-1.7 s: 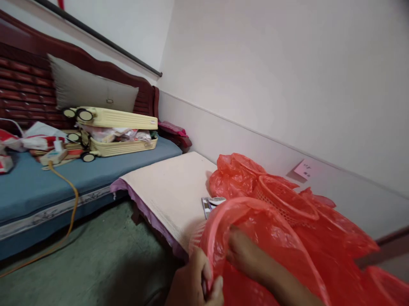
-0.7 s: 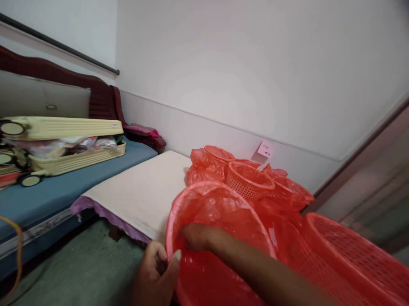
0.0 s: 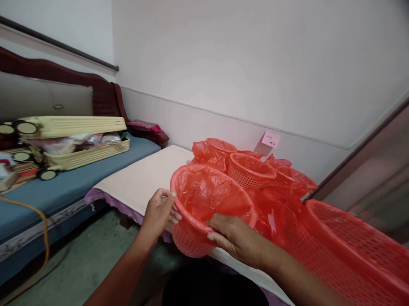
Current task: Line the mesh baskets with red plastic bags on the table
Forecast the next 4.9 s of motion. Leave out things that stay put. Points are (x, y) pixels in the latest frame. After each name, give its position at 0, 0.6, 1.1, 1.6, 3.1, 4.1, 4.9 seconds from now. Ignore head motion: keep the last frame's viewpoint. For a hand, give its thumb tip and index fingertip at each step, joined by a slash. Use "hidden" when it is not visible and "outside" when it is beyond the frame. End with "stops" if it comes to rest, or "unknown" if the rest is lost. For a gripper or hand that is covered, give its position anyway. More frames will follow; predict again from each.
red mesh basket with plastic liner: (210, 208) (208, 206) (211, 200) (195, 197) (212, 202) stops
left hand: (177, 190)/(172, 198) (183, 212)/(188, 211) (198, 239)/(200, 220) (172, 201)/(166, 203) (179, 212)/(177, 212) (180, 213)/(179, 213) (176, 214)/(178, 214)
right hand: (209, 236)/(214, 243) (205, 242)/(214, 245) (202, 239)/(212, 236) (265, 204)/(260, 205) (249, 228)/(246, 221) (255, 221)/(250, 222) (259, 208)/(256, 205)

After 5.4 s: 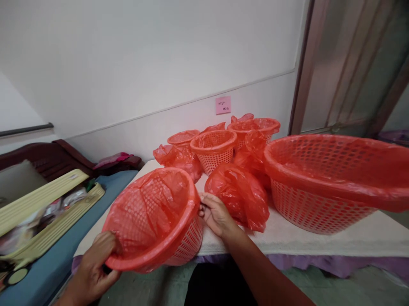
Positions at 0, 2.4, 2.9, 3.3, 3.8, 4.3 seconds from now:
red mesh basket with plastic liner: (155, 220) hidden hidden hidden (174, 184) (178, 182)
brown and white striped cloth: hidden (180, 198) (180, 202) (177, 239) (176, 241) (173, 242)
right hand: (200, 198)/(201, 198) (184, 215)/(184, 206) (186, 210)/(184, 210) (187, 247)/(189, 243) (185, 249)/(186, 245) (184, 246)/(183, 243)

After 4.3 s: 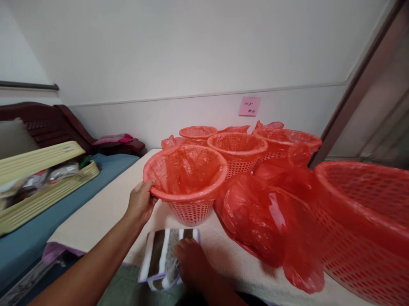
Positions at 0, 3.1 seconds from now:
brown and white striped cloth: (167, 256) (209, 249)
right hand: (179, 263)/(178, 259) (219, 243)/(212, 234)

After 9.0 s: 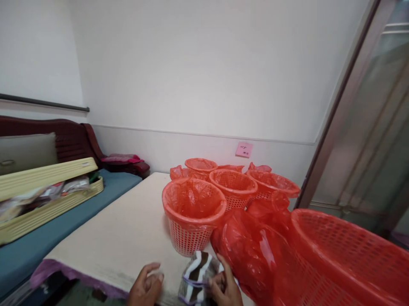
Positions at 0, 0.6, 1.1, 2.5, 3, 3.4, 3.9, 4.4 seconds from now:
red mesh basket with plastic liner: (194, 213) (194, 213) (194, 213) (191, 216) (189, 215) (159, 230) (149, 233) (150, 236)
left hand: (166, 267)/(162, 255) (177, 244)/(146, 201) (172, 253)/(137, 205) unknown
right hand: (212, 277)/(216, 255) (229, 249)/(266, 211) (235, 252)/(270, 212) (210, 234)/(205, 221) (194, 233)/(192, 238) (174, 253)/(167, 259) (159, 260)/(152, 254) (168, 262)/(156, 249)

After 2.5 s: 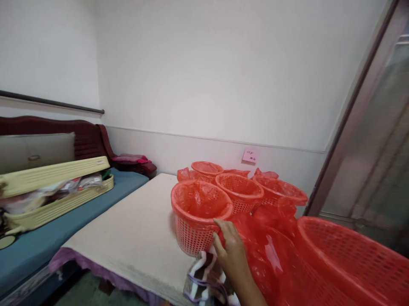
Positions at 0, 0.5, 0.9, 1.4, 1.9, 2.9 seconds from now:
red mesh basket with plastic liner: (201, 214) (197, 214) (171, 225) (163, 227) (162, 229) (166, 228)
right hand: (217, 232)/(212, 220) (202, 232)/(200, 236) (184, 247)/(177, 252) (171, 252)/(164, 246) (178, 255)/(168, 242) (173, 255)/(162, 239)

